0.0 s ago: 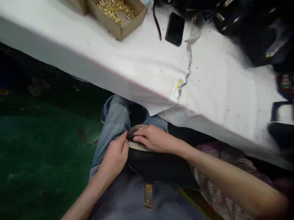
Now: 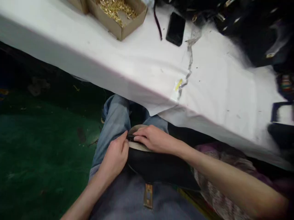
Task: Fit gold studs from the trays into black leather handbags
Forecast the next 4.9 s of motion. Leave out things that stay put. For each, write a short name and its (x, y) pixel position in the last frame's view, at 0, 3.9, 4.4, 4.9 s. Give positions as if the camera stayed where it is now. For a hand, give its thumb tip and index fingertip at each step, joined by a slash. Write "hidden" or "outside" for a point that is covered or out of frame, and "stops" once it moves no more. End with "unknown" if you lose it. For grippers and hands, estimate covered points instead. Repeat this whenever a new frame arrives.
right hand: (135, 138)/(134, 142) (129, 8)/(131, 9) (129, 16)/(128, 12) outside

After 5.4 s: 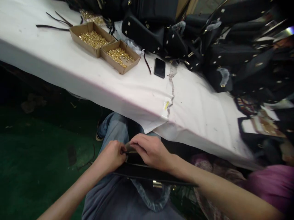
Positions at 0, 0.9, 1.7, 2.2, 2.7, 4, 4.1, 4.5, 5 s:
black leather handbag: (149, 170) (149, 179) (150, 180) (149, 181) (149, 182) (149, 179) (149, 178) (151, 179) (153, 181)
left hand: (122, 156)/(126, 158) (122, 162)/(128, 162) (123, 166)/(124, 159) (123, 167)/(124, 163) (123, 170)/(124, 166) (125, 173)/(125, 169) (125, 173)/(126, 169) (125, 174)/(125, 168) (127, 172)/(125, 168)
right hand: (135, 145)/(131, 145) (131, 156)/(129, 159) (128, 157)/(130, 162) (129, 161)/(128, 164) (131, 162)/(129, 166) (130, 170)/(132, 172) (131, 170)/(132, 172) (133, 176)/(130, 176) (136, 176)/(133, 176)

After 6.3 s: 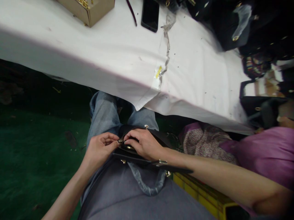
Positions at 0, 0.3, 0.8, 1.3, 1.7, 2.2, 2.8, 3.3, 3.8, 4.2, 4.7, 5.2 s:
black leather handbag: (143, 156) (146, 158) (143, 157) (142, 156) (142, 156) (145, 155) (148, 156) (148, 159) (147, 157) (148, 154) stops
small gold stud: (120, 141) (122, 142) (121, 141) (120, 142) (120, 141) (124, 135) hidden hidden hidden hidden hidden hidden
left hand: (121, 142)/(119, 140) (123, 144)/(122, 142) (121, 143)/(123, 141) (120, 143)/(124, 140) (119, 142)/(123, 139) (124, 136)/(127, 134) (129, 141)/(130, 137) (126, 142)/(128, 137) (129, 144)/(129, 136) (129, 140)/(131, 135) (130, 142)/(131, 135) (130, 141)/(132, 137)
right hand: (126, 141)/(124, 142) (127, 142)/(127, 143) (126, 141)/(124, 143) (124, 140)/(124, 141) (123, 138)/(124, 140) (133, 143)/(126, 135) (133, 137)/(129, 138) (133, 143)/(128, 140) (132, 141)/(128, 140) (135, 140)/(133, 137) stops

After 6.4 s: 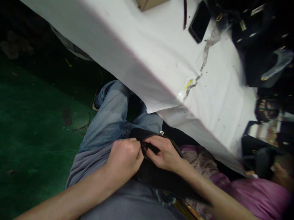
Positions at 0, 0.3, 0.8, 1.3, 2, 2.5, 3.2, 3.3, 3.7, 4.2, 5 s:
black leather handbag: (160, 167) (160, 169) (151, 156) (138, 150) (142, 148) (142, 149) (140, 150) (140, 147) (139, 153) (144, 152) (142, 152)
left hand: (138, 148)/(138, 154) (138, 147)/(140, 152) (126, 133)/(125, 138) (114, 133)/(113, 138) (117, 139)/(110, 143) (117, 135)/(112, 141) (115, 130)/(114, 134) (116, 130)/(112, 137) (114, 130)/(112, 132) (112, 133)/(109, 137) (113, 133)/(108, 138)
right hand: (148, 149)/(143, 146) (148, 148)/(143, 144) (133, 136)/(129, 137) (125, 135)/(120, 135) (124, 134)/(119, 134) (126, 134)/(118, 134) (123, 133)/(118, 131) (123, 132)/(118, 131) (124, 133)/(117, 132) (125, 134)/(123, 126) (124, 133)/(122, 127)

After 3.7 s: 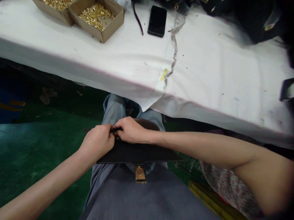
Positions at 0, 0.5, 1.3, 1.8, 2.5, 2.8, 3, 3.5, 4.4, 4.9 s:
black leather handbag: (136, 148) (138, 146) (136, 146) (137, 144) (138, 145) (139, 142) (139, 144) (138, 146) stops
small gold stud: hidden hidden (112, 135) (113, 135) (114, 133) (116, 132) (115, 133) (116, 135) (117, 133) (118, 132)
left hand: (110, 133)/(110, 135) (108, 135)/(105, 138) (109, 135)/(105, 139) (109, 136)/(105, 137) (111, 133)/(108, 136) (115, 134)/(111, 137) (117, 136)/(118, 135) (116, 135)/(115, 141) (115, 133)/(114, 140) (115, 133)/(116, 138)
right hand: (118, 133)/(112, 134) (119, 134)/(115, 128) (119, 134)/(114, 129) (119, 133)/(115, 128) (119, 132)/(115, 129) (120, 131)/(117, 126) (120, 131)/(117, 127) (121, 133)/(116, 130) (121, 132)/(119, 127) (121, 131)/(119, 128)

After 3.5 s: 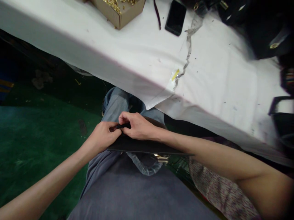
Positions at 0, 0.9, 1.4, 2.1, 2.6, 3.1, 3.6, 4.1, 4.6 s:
left hand: (121, 130)/(119, 135) (120, 128)/(118, 135) (120, 127)/(119, 132) (120, 129)/(120, 136) (119, 129)/(121, 133) (116, 131)/(117, 140) (116, 134)/(122, 141) (117, 136)/(119, 144) (118, 136)/(116, 146)
right hand: (126, 129)/(122, 125) (126, 127)/(125, 122) (126, 126)/(124, 122) (126, 128)/(123, 123) (126, 131)/(122, 124) (120, 129)/(123, 135) (121, 133)/(121, 134) stops

